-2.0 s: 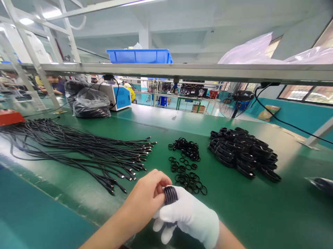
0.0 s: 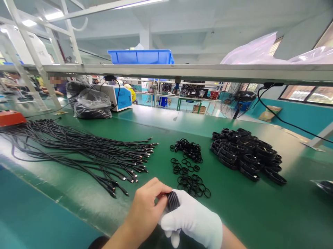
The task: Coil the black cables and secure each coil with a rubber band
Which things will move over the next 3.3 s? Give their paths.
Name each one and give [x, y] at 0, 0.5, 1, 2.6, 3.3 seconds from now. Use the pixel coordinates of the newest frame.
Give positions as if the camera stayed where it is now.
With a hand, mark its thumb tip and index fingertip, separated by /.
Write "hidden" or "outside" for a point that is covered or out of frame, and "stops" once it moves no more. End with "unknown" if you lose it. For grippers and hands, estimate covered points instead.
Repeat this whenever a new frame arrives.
coiled black cable: [172, 205] [195, 179] [208, 172] [173, 201] [178, 188]
black rubber band: hidden hidden [177, 190] hidden [182, 202]
left hand: [161, 195]/[172, 195] [159, 176]/[163, 175] [171, 191]/[173, 191] [181, 221]/[178, 206] [170, 201]/[171, 213]
right hand: [164, 226]/[164, 223] [183, 180]/[183, 174] [199, 163]/[198, 162] unknown

